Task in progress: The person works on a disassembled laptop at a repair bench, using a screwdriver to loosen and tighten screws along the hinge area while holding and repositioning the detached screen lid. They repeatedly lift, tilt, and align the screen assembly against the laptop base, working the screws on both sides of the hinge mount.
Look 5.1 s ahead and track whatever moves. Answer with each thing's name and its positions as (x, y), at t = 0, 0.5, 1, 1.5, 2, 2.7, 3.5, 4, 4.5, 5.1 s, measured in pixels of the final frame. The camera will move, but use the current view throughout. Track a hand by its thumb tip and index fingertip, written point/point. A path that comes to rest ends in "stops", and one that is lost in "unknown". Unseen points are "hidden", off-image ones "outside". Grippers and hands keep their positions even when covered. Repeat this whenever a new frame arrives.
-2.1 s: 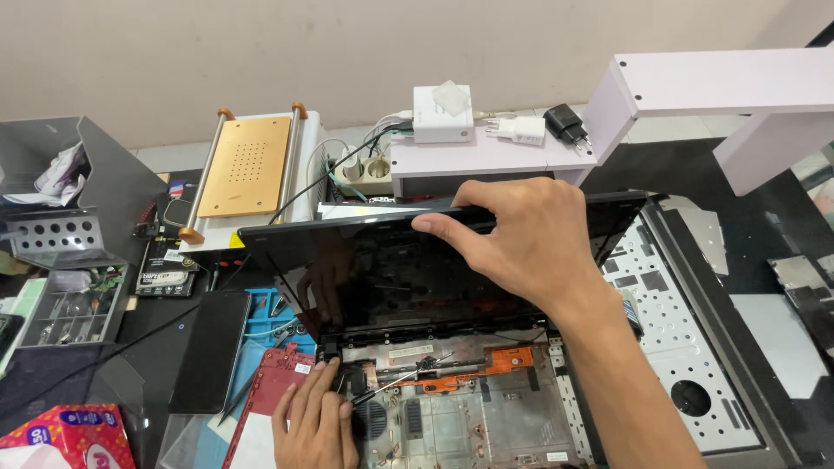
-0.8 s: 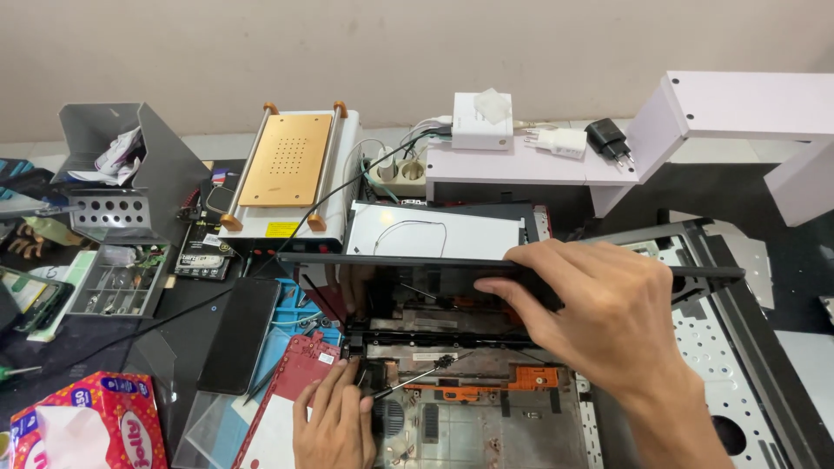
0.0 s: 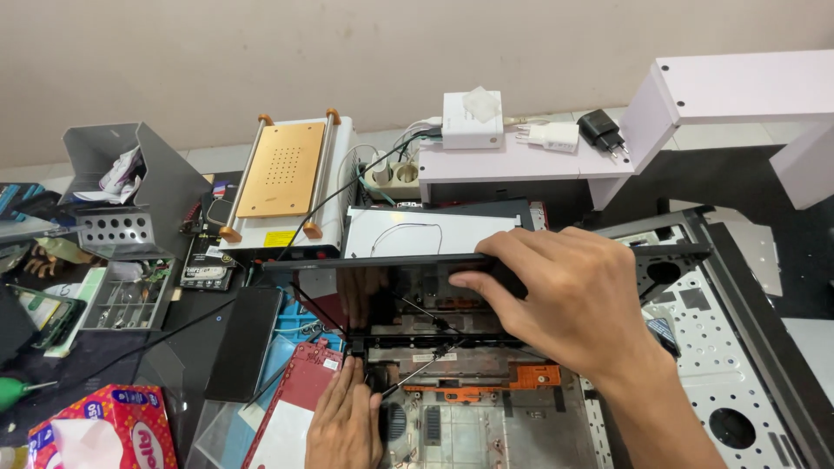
black laptop screen lid: (476, 289) (470, 280) (466, 280) (460, 287) (464, 286) (499, 286) (515, 315) (522, 353) stops
black-handled screwdriver: (388, 390) (391, 388) (388, 384) (381, 393) (384, 382) (287, 420) (258, 396) (269, 389) (277, 384) (282, 383)
left hand: (374, 393)/(368, 396) (370, 394)/(363, 386) (362, 394)/(360, 387) (361, 398)/(356, 408) (358, 389)/(357, 398) (263, 435)/(259, 427) (245, 411)/(231, 403) (258, 395)/(241, 395) (261, 388)/(244, 393) (263, 397)/(253, 389)
right hand: (464, 278)/(495, 262) (465, 245)/(489, 238) (605, 255)/(633, 213) (614, 285)/(617, 274) (623, 290)/(609, 283) (626, 283)/(620, 315) (636, 320)/(643, 309) (632, 350)/(634, 330) (634, 359)/(633, 337) (633, 351)/(634, 334)

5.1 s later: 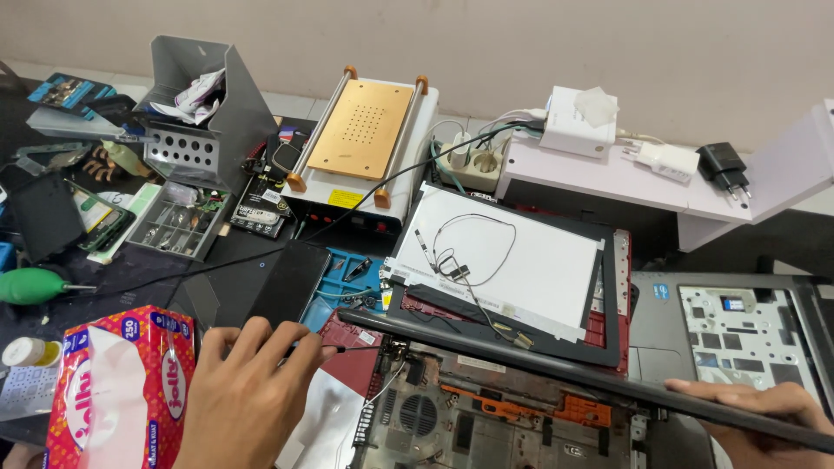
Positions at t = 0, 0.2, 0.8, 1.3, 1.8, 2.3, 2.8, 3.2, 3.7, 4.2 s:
black laptop screen lid: (573, 377) (573, 379) (574, 371) (574, 363) (573, 345) (582, 346) (576, 345) (550, 367) (520, 370) (538, 368)
black-handled screwdriver: (336, 349) (354, 361) hidden hidden hidden (310, 349) (420, 438) (419, 428) (412, 426) (419, 428)
left hand: (315, 358)/(306, 348) (333, 379)/(335, 353) (383, 391)/(394, 340) (385, 395)/(390, 360) (358, 385)/(349, 359) (288, 387)/(295, 354) (386, 441)/(381, 433) (388, 434)/(384, 424) (382, 436)/(379, 424) (387, 430)/(385, 419)
right hand: (711, 414)/(719, 396) (708, 412)/(715, 399) (704, 401)/(713, 402) (703, 397)/(719, 395) (720, 389)/(736, 375) (727, 391)/(745, 370) (649, 376)/(695, 351) (683, 406)/(742, 393) (689, 400)/(705, 378) (648, 436)/(661, 426)

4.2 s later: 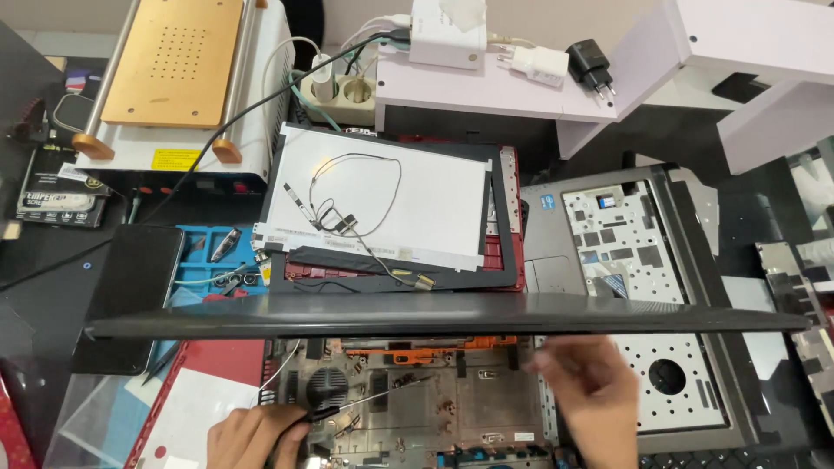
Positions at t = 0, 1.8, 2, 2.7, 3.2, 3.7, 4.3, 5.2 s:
black laptop screen lid: (450, 315) (403, 325) (402, 327) (421, 322) (417, 317) (424, 319) (422, 312) (408, 309)
black-handled screwdriver: (339, 409) hidden (467, 379) hidden hidden hidden hidden hidden
right hand: (557, 354)/(567, 342) (591, 355)/(616, 340) (564, 358)/(599, 326) (571, 358)/(594, 313) (575, 363)/(600, 310) (577, 362)/(608, 309) (579, 361)/(615, 304) (574, 363)/(601, 312)

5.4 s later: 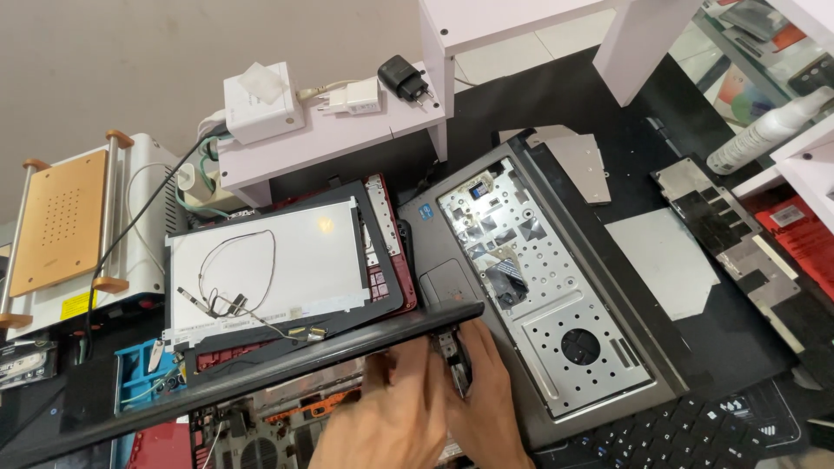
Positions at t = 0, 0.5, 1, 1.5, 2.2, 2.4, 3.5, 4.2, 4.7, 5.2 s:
black laptop screen lid: (258, 371) (261, 371) (259, 369) (258, 369) (253, 372) (245, 375) (268, 377) (203, 408) stops
left hand: (422, 395)/(417, 355) (414, 399)/(405, 358) (423, 394)/(419, 364) (418, 395)/(415, 349) (424, 393)/(409, 360) (434, 395)/(420, 362) (344, 416)/(347, 380) unknown
right hand: (438, 367)/(457, 309) (437, 366)/(459, 309) (436, 366)/(461, 306) (436, 365)/(462, 313) (443, 366)/(462, 312) (442, 366)/(462, 309) (452, 373)/(462, 312) (394, 407)/(394, 388) (398, 410)/(389, 396) (393, 421)/(378, 402)

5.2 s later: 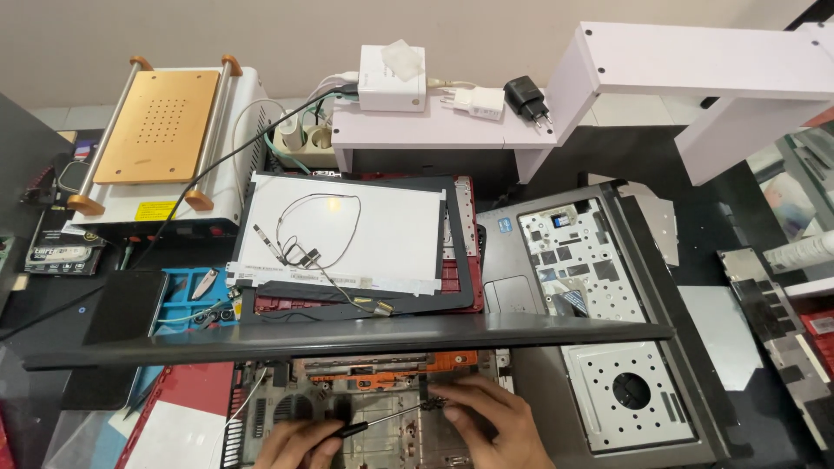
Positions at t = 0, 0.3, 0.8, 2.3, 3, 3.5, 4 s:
black-handled screwdriver: (365, 425) (370, 425) (369, 424) (376, 427) (386, 430) (376, 432) (377, 428)
left hand: (336, 436)/(332, 423) (341, 437)/(336, 425) (340, 438)/(335, 426) (348, 441)/(343, 427) (360, 440)/(351, 431) (345, 447)/(344, 447) (349, 442)/(344, 435)
right hand: (449, 411)/(439, 388) (443, 421)/(442, 393) (444, 419)/(444, 399) (439, 422)/(436, 404) (444, 414)/(438, 407) (443, 416)/(438, 407) (444, 416)/(445, 405)

